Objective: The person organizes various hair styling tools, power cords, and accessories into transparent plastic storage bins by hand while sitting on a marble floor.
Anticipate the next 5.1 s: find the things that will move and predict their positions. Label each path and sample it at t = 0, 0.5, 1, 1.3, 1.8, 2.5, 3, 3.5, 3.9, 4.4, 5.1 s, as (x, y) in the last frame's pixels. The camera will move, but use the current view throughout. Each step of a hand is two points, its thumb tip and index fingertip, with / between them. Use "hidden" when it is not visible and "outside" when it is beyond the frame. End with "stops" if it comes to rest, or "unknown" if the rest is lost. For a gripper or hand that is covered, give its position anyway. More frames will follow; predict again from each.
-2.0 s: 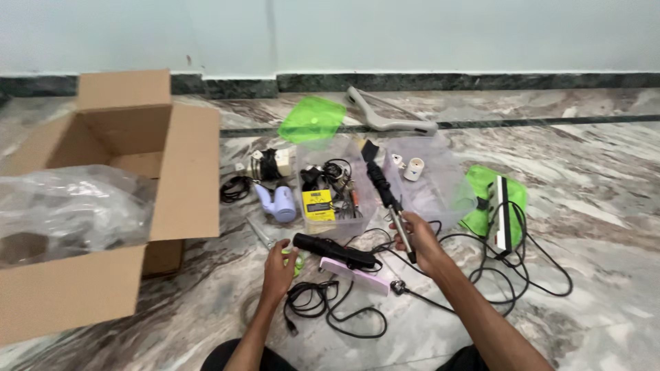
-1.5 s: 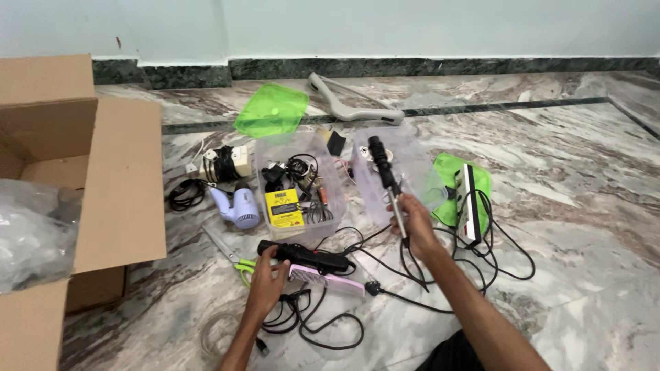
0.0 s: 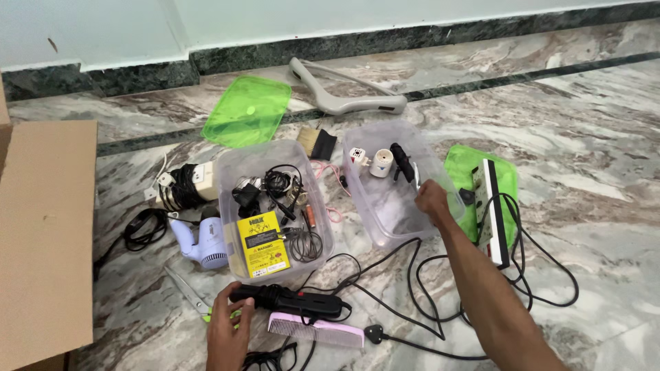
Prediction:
black and silver curling iron: (408, 169) (412, 185) stops
black hair straightener: (287, 301) (287, 301) (287, 301) (287, 301) (287, 301) (287, 301) (296, 313) (252, 348) (284, 359) (322, 309) (293, 193)
green-handled scissors: (200, 307) (200, 307) (200, 307) (210, 311) (191, 301) (183, 322) stops
left hand: (250, 300)/(238, 284) (252, 293)/(241, 280) (205, 292)/(196, 283) (232, 310)/(212, 292) (206, 314)/(201, 302) (229, 272)/(226, 277) (273, 332)/(265, 305) (236, 328)/(237, 322) (228, 308)/(242, 288) (266, 308)/(264, 283) (270, 306)/(276, 297)
right hand: (418, 197)/(421, 191) (351, 195)/(350, 175) (268, 271)/(273, 256) (271, 273)/(271, 250) (274, 274)/(274, 257) (275, 269)/(271, 252) (275, 269)/(273, 247) (299, 329)/(285, 293) (322, 362)/(322, 338) (339, 291)/(341, 299) (307, 205)/(320, 196)

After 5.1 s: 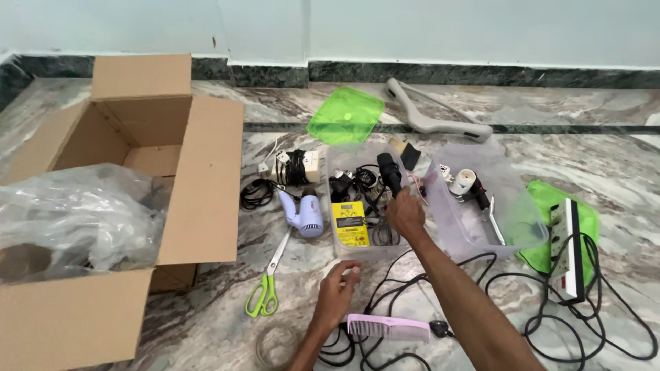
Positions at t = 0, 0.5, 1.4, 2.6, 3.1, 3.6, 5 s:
black hair straightener: (393, 182) (386, 198) stops
pink comb: (388, 327) (388, 327) (388, 327) (437, 249) (367, 253) (389, 225) (365, 184)
black eyeglasses: (340, 342) (340, 342) (345, 340) (327, 262) (354, 264) (332, 260) (351, 220)
left hand: (356, 270)/(359, 266) (355, 265)/(360, 265) (358, 329)/(352, 308) (313, 242)/(326, 244) (337, 241)/(344, 242) (320, 241)/(335, 249) (323, 257)/(328, 248)
right hand: (391, 200)/(404, 195) (377, 215)/(399, 201) (436, 250)/(444, 233) (456, 280)/(442, 273) (386, 296)/(371, 280) (399, 242)/(395, 238) (361, 208)/(364, 202)

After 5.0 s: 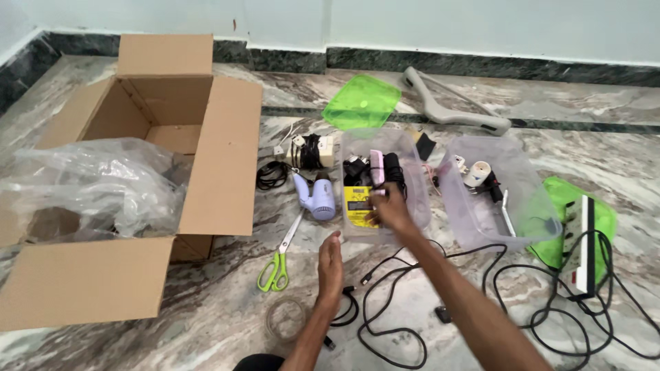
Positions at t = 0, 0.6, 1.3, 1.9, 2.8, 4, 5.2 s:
black eyeglasses: (362, 207) (358, 187) (358, 187) (358, 187) (358, 187) hidden hidden
coiled black cable: (343, 309) (343, 309) (354, 263) (371, 228) (385, 177) (376, 186) (376, 186)
white plug with short cord: (278, 149) (278, 149) (278, 149) (278, 149) (278, 149) (278, 149) (272, 172)
black hair dryer cord: (272, 175) (272, 175) (272, 175) (272, 175) (272, 175) (275, 173) (273, 205)
left hand: (334, 241)/(339, 233) (323, 239)/(325, 236) (356, 262)/(355, 257) (341, 228)/(358, 227) (348, 228)/(355, 230) (288, 203)/(272, 185) (279, 176)/(265, 173)
right hand: (373, 196)/(376, 190) (366, 200)/(372, 181) (361, 261)/(360, 246) (395, 210)/(385, 224) (396, 171)/(389, 179) (349, 209)/(351, 192) (347, 206)/(350, 189)

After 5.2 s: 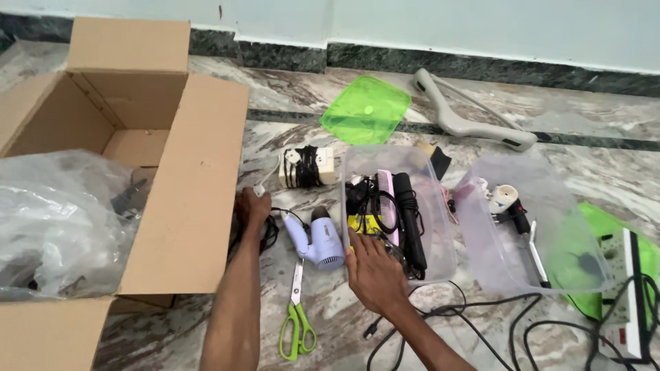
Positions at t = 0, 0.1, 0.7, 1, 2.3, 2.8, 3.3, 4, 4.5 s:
white plug with short cord: (259, 190) (257, 174) (382, 190) (410, 189) (384, 204) stops
clear plastic bin with yellow packet: (397, 214) (397, 214) (397, 214) (397, 214) (391, 227) (377, 226) stops
left hand: (268, 194)/(251, 189) (266, 178)/(251, 173) (376, 190)/(379, 182) (404, 198)/(406, 174) (385, 207)/(387, 169) (362, 222)/(349, 193) (363, 216)/(345, 192) (373, 212)/(347, 187) (376, 213)/(349, 188)
right hand: (348, 252)/(351, 228) (348, 254)/(352, 230) (348, 258)/(353, 245) (359, 259)/(363, 246) (411, 279)/(421, 250) (461, 252)/(462, 236) (428, 235)/(432, 223) (412, 196)/(424, 175) (413, 187)/(426, 161)

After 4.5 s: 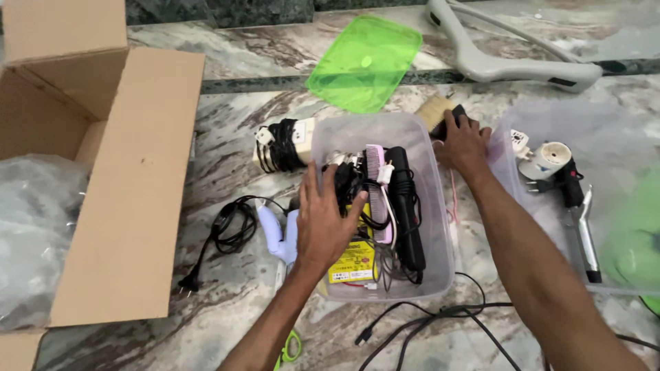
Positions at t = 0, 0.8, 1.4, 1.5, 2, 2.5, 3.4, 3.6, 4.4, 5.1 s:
wide brush with black handle: (442, 116) (499, 164) (508, 223) (560, 214) (538, 199) (542, 225) stops
thin pink wire with black end: (454, 201) (454, 201) (454, 201) (454, 201) (454, 201) (454, 201) (454, 201) (454, 198) outside hidden
left hand: (364, 197)/(330, 167) (356, 186)/(327, 163) (453, 214)/(438, 196) (419, 234)/(398, 206) (387, 269)/(361, 236) (389, 269)/(365, 235) (381, 269)/(359, 230) (382, 268)/(360, 233) (411, 262)/(400, 238) outside
right hand: (430, 150)/(447, 115) (502, 172)/(499, 163) (528, 239)/(511, 233) (565, 228)/(553, 222) (558, 205)/(547, 209) (568, 218)/(610, 184) (461, 212)/(474, 191) (448, 209)/(467, 178) (516, 255)/(494, 239) outside

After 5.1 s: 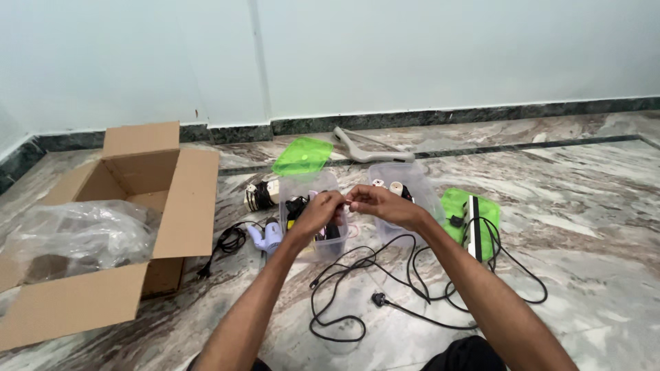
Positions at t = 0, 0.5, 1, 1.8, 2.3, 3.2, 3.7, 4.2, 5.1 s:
thin pink wire with black end: (346, 206) (347, 135) (326, 184) (342, 194) (338, 189) (347, 189) (331, 188) (338, 197) (360, 199)
left hand: (341, 196)/(344, 211) (303, 101)/(315, 105) (303, 144)/(315, 151) (335, 191)/(345, 211) (319, 167)/(335, 171) (344, 176)/(355, 194) (317, 161)/(330, 170) (325, 165)/(337, 182) (357, 184)/(360, 206)
right hand: (351, 207)/(346, 205) (382, 182)/(382, 191) (375, 211)/(370, 199) (350, 164)/(351, 170) (353, 186)/(355, 189) (357, 176)/(363, 181) (360, 192)/(358, 204) (350, 213)/(350, 210) (370, 185)/(372, 183)

